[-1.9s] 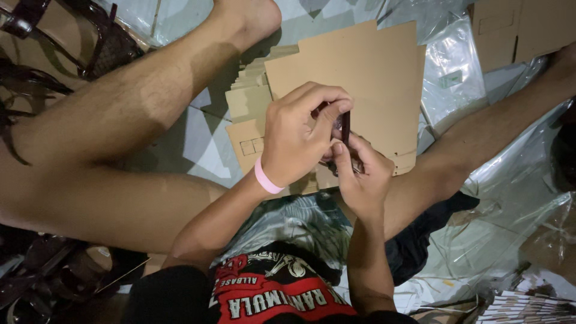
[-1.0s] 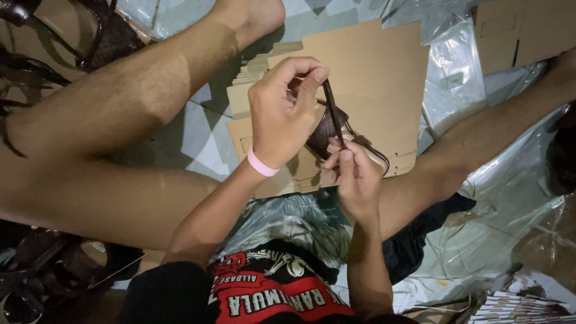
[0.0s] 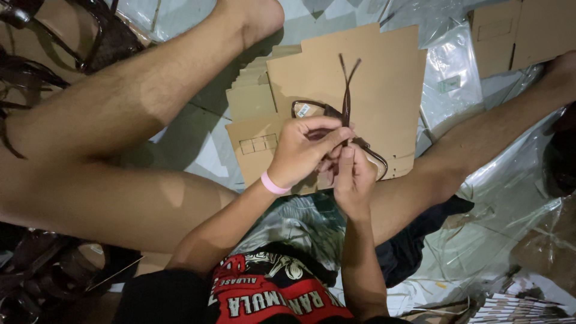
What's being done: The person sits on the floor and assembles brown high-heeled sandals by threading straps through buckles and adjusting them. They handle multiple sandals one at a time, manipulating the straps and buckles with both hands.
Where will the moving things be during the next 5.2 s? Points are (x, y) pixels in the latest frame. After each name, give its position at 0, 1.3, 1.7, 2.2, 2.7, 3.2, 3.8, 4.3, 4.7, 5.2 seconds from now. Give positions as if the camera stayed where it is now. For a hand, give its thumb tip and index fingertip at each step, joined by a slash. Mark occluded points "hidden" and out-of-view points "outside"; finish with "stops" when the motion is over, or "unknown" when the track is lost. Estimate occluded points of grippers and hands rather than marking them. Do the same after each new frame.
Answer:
brown sandal: (337, 133) (337, 133) (337, 133) (337, 133) (337, 133) (345, 126) (316, 127) (313, 128) (312, 141) (311, 142)
thin brown strap: (347, 108) (349, 134) (354, 123) (350, 120) (340, 109) (405, 172) (383, 153) (388, 162) (390, 184) (390, 188)
left hand: (345, 131)/(349, 133) (343, 122)/(349, 116) (274, 87)/(270, 68) (265, 83)/(257, 73) (292, 64)/(280, 40) (336, 157)/(316, 117) (323, 160)/(311, 153) (334, 147)/(334, 139) (331, 164)/(333, 161) (337, 161)/(337, 158)
right hand: (347, 148)/(331, 157) (354, 143)/(357, 136) (432, 161)/(430, 153) (421, 149)/(417, 145) (371, 170)/(373, 161) (410, 180)/(402, 175) (360, 151)/(366, 148) (346, 152)/(353, 149) (351, 157)/(358, 156) (350, 156)/(356, 154)

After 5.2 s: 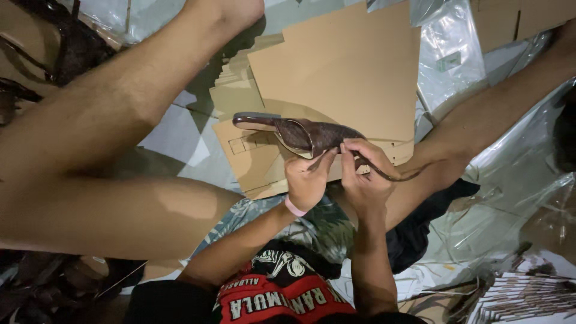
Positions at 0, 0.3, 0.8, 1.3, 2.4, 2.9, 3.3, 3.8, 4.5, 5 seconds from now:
brown sandal: (301, 135) (301, 145) (317, 119) (318, 130) (318, 135) (317, 135) (319, 136) (321, 133) (321, 126) (327, 139)
thin brown strap: (389, 177) (404, 184) (409, 134) (408, 153) (403, 154) (395, 142) (394, 139) (400, 171) (391, 149) (377, 115)
left hand: (332, 152)/(333, 149) (337, 155)/(336, 152) (341, 152)/(339, 145) (341, 164)/(344, 155) (338, 167)/(345, 158) (339, 168)/(343, 156) (342, 167)/(349, 157) (342, 167)/(345, 152) (346, 173)/(340, 152) (327, 152)/(349, 132)
right hand: (345, 146)/(350, 143) (347, 151)/(353, 144) (357, 144)/(358, 141) (357, 158)/(359, 152) (350, 162)/(351, 158) (347, 159)/(357, 149) (355, 156)/(367, 149) (357, 160)/(360, 161) (354, 153)/(355, 153) (332, 168)/(355, 122)

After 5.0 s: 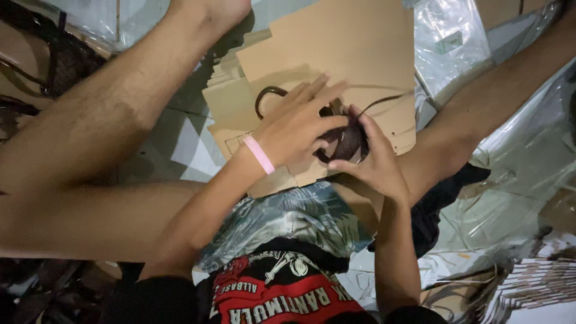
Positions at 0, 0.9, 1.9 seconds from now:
brown sandal: (324, 131) (320, 152) (341, 185)
thin brown strap: (376, 103) (354, 79) (381, 132)
left hand: (326, 144)/(347, 122) (311, 153)/(314, 145) (335, 194)/(336, 191)
right hand: (333, 160)/(354, 112) (333, 160)/(334, 126) (351, 164)/(352, 163)

